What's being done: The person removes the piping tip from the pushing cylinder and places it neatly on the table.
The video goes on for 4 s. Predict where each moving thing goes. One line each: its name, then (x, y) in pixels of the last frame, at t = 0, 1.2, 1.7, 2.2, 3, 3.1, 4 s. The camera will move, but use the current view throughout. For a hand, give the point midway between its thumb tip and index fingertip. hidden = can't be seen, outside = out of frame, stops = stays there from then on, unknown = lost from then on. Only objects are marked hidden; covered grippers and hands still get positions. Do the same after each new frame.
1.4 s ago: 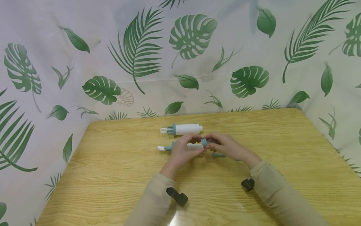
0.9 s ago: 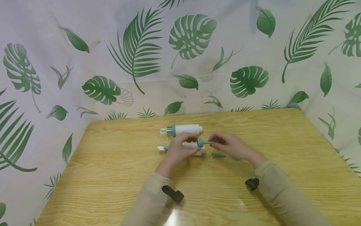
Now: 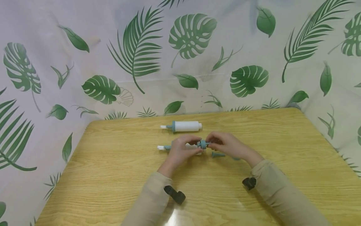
teal piping tip: (208, 144) (199, 144) (199, 142) (202, 138) (213, 125) (214, 125) (216, 132)
teal screw ring cap: (203, 144) (204, 143) (206, 142) (215, 137) (227, 128) (227, 128) (228, 132)
left hand: (206, 142) (206, 142) (203, 140) (202, 135) (214, 124) (215, 124) (217, 130)
right hand: (211, 142) (209, 141) (210, 140) (219, 135) (229, 126) (229, 126) (229, 129)

